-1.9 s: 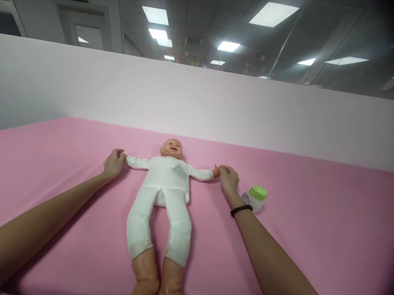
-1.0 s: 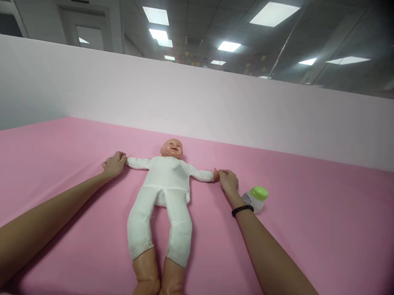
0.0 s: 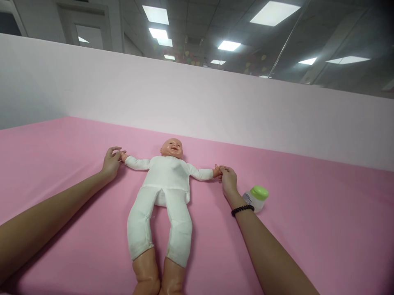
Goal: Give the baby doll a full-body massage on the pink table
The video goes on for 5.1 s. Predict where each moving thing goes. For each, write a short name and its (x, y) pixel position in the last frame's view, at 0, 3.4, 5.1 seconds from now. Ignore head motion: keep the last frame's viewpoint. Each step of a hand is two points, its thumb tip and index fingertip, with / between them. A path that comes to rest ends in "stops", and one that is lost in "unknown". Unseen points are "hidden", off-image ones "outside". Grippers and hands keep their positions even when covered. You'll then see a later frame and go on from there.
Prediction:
left hand: (121, 152)/(120, 149) (145, 152)/(142, 152) (130, 185)/(139, 182)
right hand: (221, 168)/(220, 167) (206, 162)/(203, 161) (195, 196)/(189, 189)

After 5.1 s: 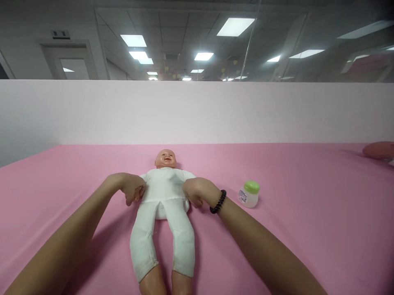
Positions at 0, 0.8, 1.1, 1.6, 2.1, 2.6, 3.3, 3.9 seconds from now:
left hand: (129, 205)/(138, 200) (130, 170)/(123, 174) (106, 196)/(108, 193) (132, 161)/(135, 154) (138, 168)/(140, 168) (143, 163)/(144, 157) (129, 198)/(138, 199) (137, 155)/(136, 153)
right hand: (194, 204)/(187, 198) (204, 167)/(198, 162) (202, 167)/(201, 160) (198, 163)/(197, 161) (193, 171)/(189, 174) (196, 166)/(193, 160) (201, 203)/(195, 210) (193, 157)/(195, 155)

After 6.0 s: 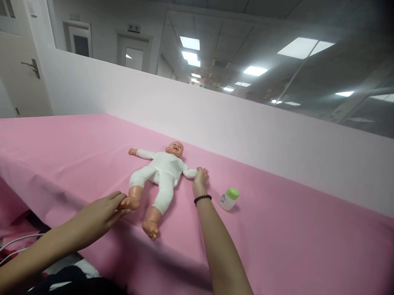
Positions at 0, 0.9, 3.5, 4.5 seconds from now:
left hand: (128, 201)/(123, 208) (114, 203)/(116, 206) (112, 201)/(106, 207) unknown

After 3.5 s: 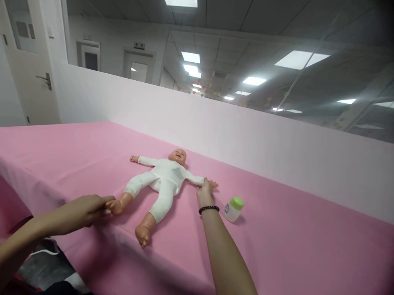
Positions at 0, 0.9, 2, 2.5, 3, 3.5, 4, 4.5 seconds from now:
right hand: (205, 177)/(208, 178) (205, 174)/(209, 174) (190, 167)/(194, 162) unknown

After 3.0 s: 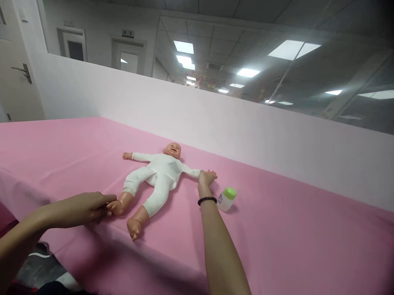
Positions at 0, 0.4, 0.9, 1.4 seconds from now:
left hand: (110, 210)/(106, 215) (113, 187)/(121, 184) (136, 156)/(136, 154) (148, 142)/(148, 139)
right hand: (202, 172)/(214, 171) (195, 172)/(207, 165) (177, 167)/(181, 175) (128, 228)/(147, 212)

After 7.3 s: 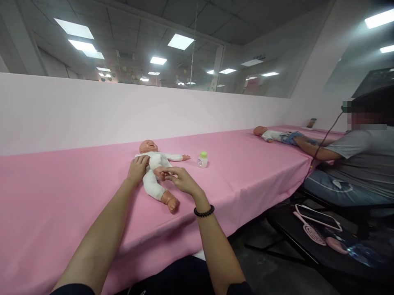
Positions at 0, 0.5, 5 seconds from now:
left hand: (148, 164)/(150, 159) (117, 165)/(104, 161) unknown
right hand: (169, 177)/(158, 174) (192, 192)/(187, 188) (146, 154)/(151, 151)

